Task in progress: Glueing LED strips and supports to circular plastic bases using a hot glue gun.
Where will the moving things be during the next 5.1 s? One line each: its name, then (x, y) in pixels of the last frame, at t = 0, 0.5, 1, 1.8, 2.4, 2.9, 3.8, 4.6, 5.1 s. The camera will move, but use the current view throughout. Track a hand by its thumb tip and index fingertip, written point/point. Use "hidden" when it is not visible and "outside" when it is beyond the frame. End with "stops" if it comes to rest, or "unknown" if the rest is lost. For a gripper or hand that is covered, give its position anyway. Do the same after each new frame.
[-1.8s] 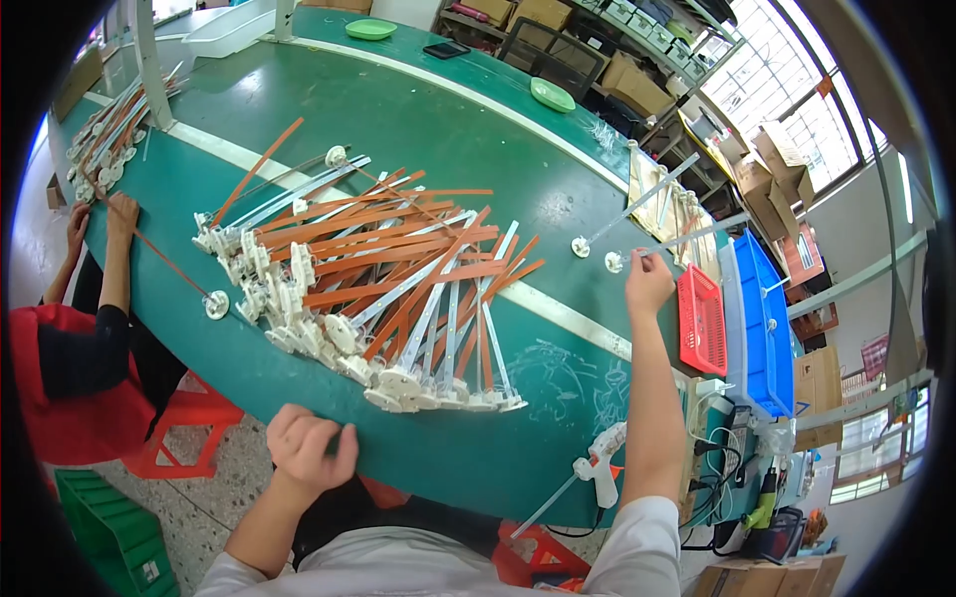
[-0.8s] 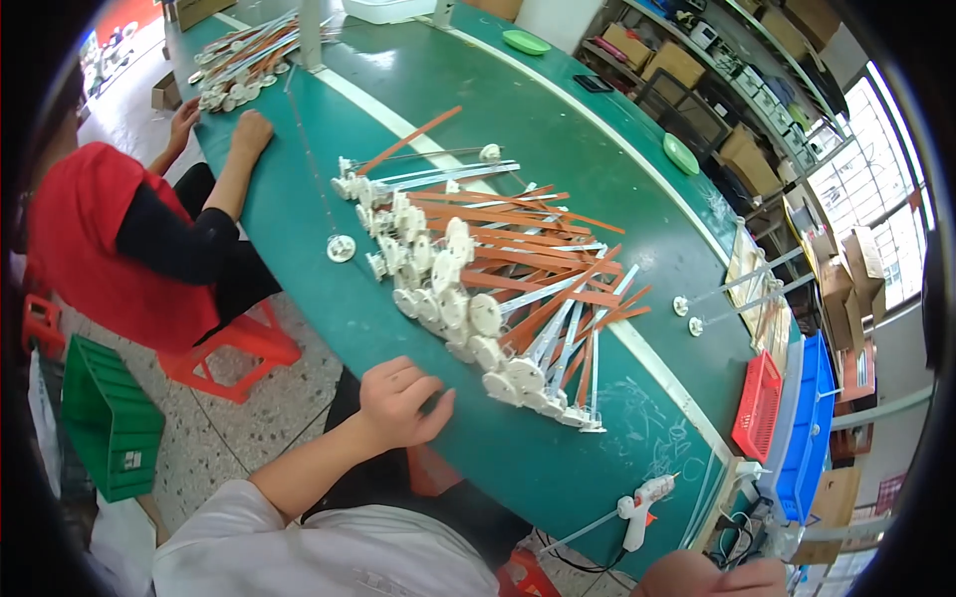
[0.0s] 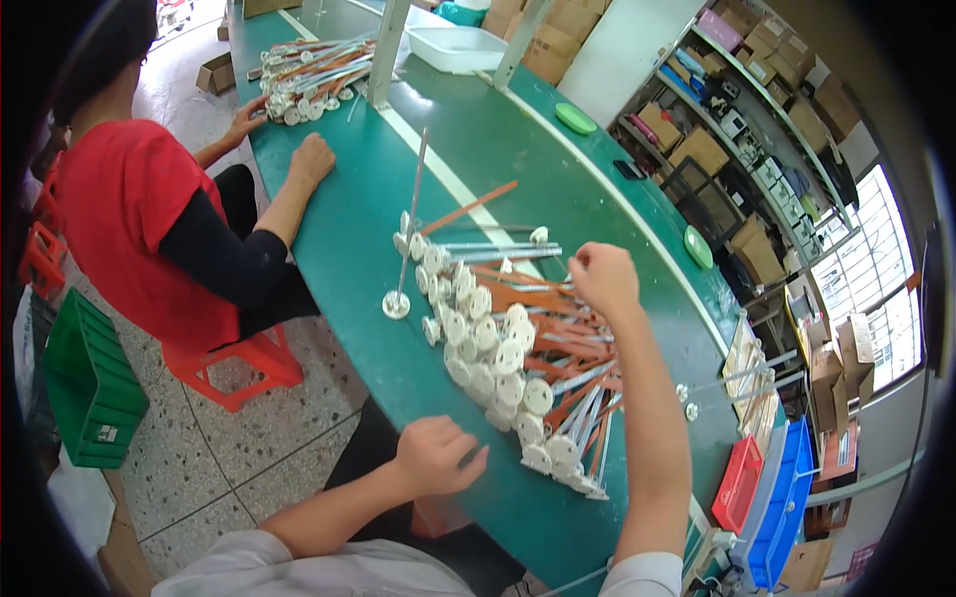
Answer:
LED strip with round white base: (565, 269) (591, 198) (650, 372) (618, 512) (637, 501) (643, 497) (657, 486) stops
white hot glue gun: (628, 557) (628, 557) (628, 557) (628, 557) (628, 557) (628, 557) (628, 557) (620, 581) (591, 570)
left hand: (481, 447)/(467, 451) (481, 448)/(463, 450) (522, 522)/(521, 480) (558, 563)/(571, 537) (551, 558)/(565, 538) (562, 533)/(585, 517) (570, 527)/(580, 523) (564, 525)/(572, 522) (563, 527)/(572, 522)
right hand: (576, 265)/(582, 264) (592, 214)/(597, 220) (679, 411)/(683, 393) (667, 563)/(685, 549) (584, 557)/(599, 540) (575, 527)/(579, 520) (614, 582)/(645, 561) outside/(600, 579) (567, 583)/(571, 569)

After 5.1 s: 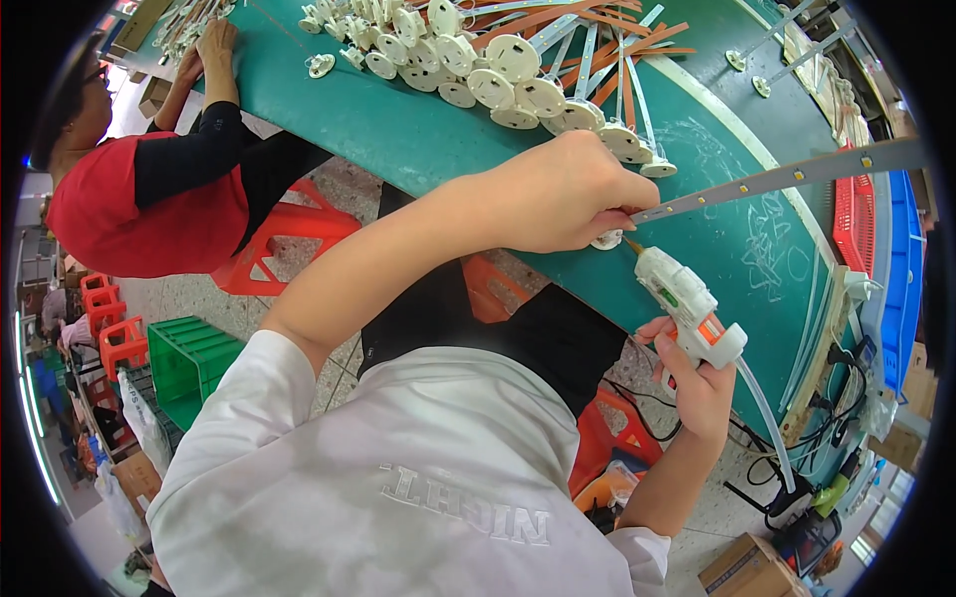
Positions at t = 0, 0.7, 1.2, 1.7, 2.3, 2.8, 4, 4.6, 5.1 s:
LED strip with round white base: (762, 182) (763, 201) (762, 203) (764, 201) (767, 200) (770, 194) (699, 119) stops
white hot glue gun: (689, 306) (678, 291) (674, 292) (671, 293) (677, 297) (678, 298) (672, 296) (666, 291) (664, 294)
right hand: (662, 337)/(664, 312) (654, 330)/(656, 305) (647, 323)/(662, 307) (652, 322)/(663, 317) (655, 327)/(668, 314) (651, 328)/(666, 312) (650, 320)/(657, 327) (638, 320)/(648, 307) (637, 324)/(646, 312)

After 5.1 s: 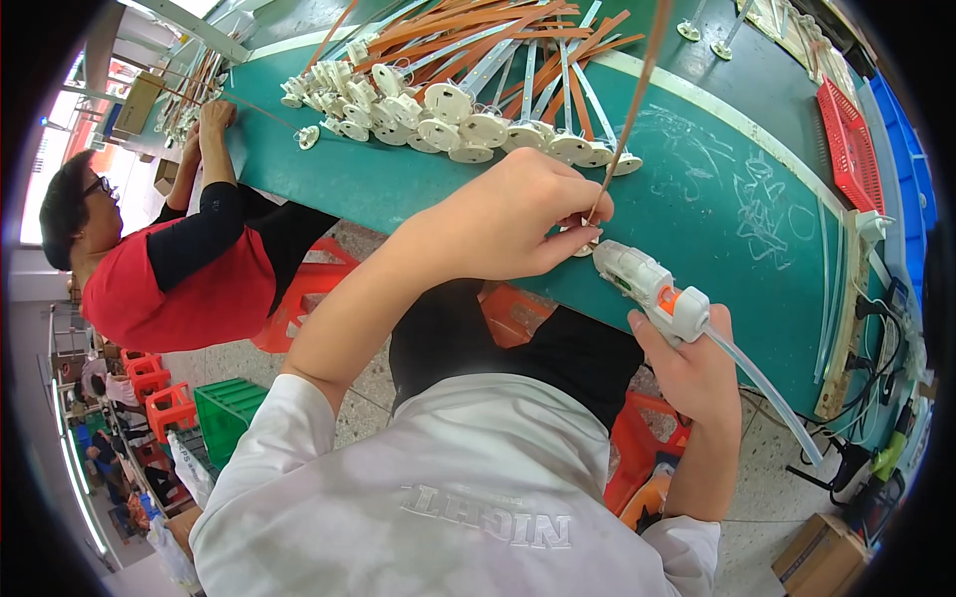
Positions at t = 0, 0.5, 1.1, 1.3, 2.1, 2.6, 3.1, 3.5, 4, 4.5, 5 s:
LED strip with round white base: (635, 107) (614, 109) (643, 104) (646, 101) (643, 102) (646, 105) (642, 102) (633, 99) (607, 66) (648, 157) (795, 67)
white hot glue gun: (650, 288) (654, 285) (653, 284) (654, 285) (653, 291) (658, 295) (658, 296) (637, 305) (738, 246) (739, 218) (739, 218)
left hand: (587, 233)/(594, 220) (586, 232)/(601, 217) (588, 227)/(604, 212) (588, 226)/(602, 213) (585, 224)/(595, 213) (589, 225)/(597, 211) (588, 223)/(596, 213) (592, 222)/(594, 212) (595, 213)/(592, 203) (606, 228)/(611, 212) (507, 233)/(493, 225)
right hand: (633, 323)/(642, 310) (637, 322)/(644, 305) (640, 316)/(647, 312) (641, 317)/(645, 312) (636, 325)/(642, 312) (640, 332)/(646, 308) (640, 333)/(646, 315) (631, 331)/(647, 338) (738, 284)/(754, 266) (643, 222)/(664, 191) (778, 94)/(780, 101)

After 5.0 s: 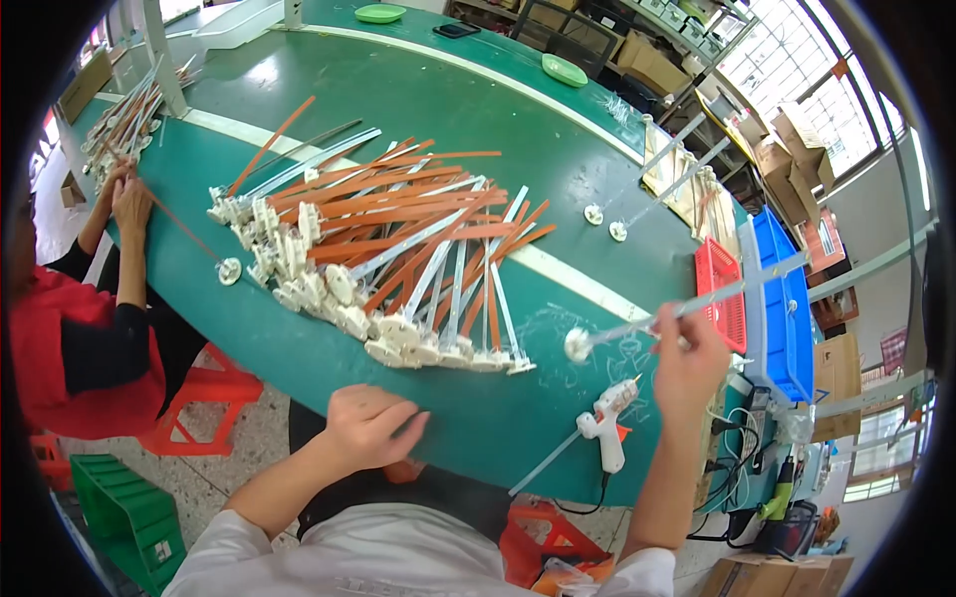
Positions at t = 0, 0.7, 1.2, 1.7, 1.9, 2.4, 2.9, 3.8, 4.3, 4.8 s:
LED strip with round white base: (687, 307) (700, 219) (699, 222) stops
LED strip with round white base: hidden hidden hidden hidden hidden (480, 260) (481, 264) (580, 321) (623, 338) (638, 353)
white hot glue gun: (606, 416) (606, 416) (606, 416) hidden hidden hidden hidden (603, 400) (677, 447) (560, 463)
left hand: (425, 419)/(417, 416) (416, 424)/(405, 426) (417, 419)/(406, 422) (423, 412)/(411, 416) (425, 406)/(403, 420) (442, 402)/(413, 414) (372, 390)/(355, 359) (533, 413)/(539, 405) (541, 405)/(538, 398) (543, 401)/(539, 394)
right hand: (665, 313)/(664, 314) (697, 221)/(695, 232) (696, 227)/(698, 236) (484, 232)/(499, 252) (455, 223)/(479, 255) (513, 218)/(515, 228) (486, 245)/(489, 249) (603, 440)/(631, 403) (646, 482)/(657, 447) (532, 488)/(534, 480)

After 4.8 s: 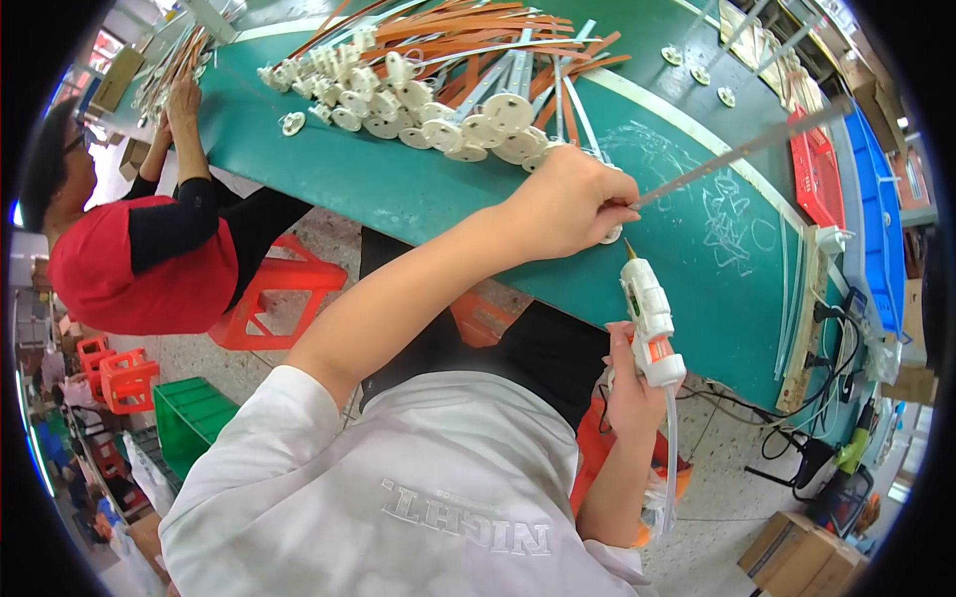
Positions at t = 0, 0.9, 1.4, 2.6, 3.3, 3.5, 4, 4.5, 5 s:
white hot glue gun: (650, 319) (641, 301) (637, 301) (638, 301) (632, 301) stops
right hand: (617, 337)/(619, 327) (611, 317)/(618, 319) stops

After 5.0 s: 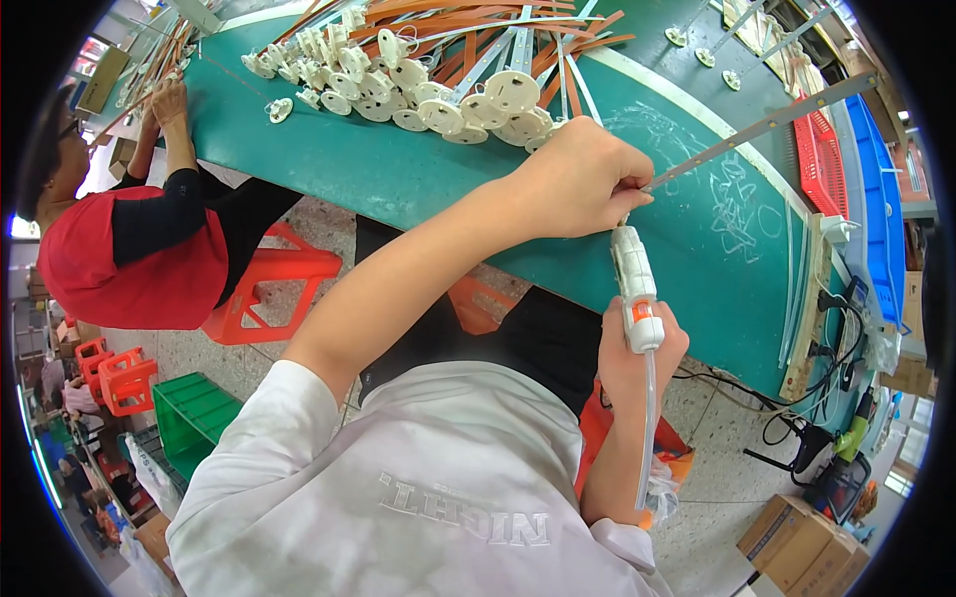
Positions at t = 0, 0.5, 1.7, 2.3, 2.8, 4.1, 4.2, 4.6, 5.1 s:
LED strip with round white base: (747, 133) (745, 130) (731, 134) (732, 131) (727, 127) (748, 162) (733, 127) (678, 104) (681, 112)
white hot glue gun: (636, 287) (634, 288) (638, 287) (638, 282) (652, 292) (679, 293) (691, 297) (645, 287) (636, 289)
left hand: (640, 196)/(630, 188) (639, 195)/(631, 188) (624, 198)/(643, 195) (623, 198)/(641, 195) (626, 197)/(644, 192) (622, 201)/(627, 190) (625, 203)/(627, 190) (629, 191)/(623, 179) (626, 183)/(626, 173)
right hand: (619, 301)/(626, 318) (618, 304)/(626, 313) (622, 302)/(627, 314) (621, 297)/(627, 311) (624, 313)/(624, 316) (648, 312)/(646, 314) (658, 312)/(656, 316) (635, 307)/(644, 319) (624, 308)/(634, 317)

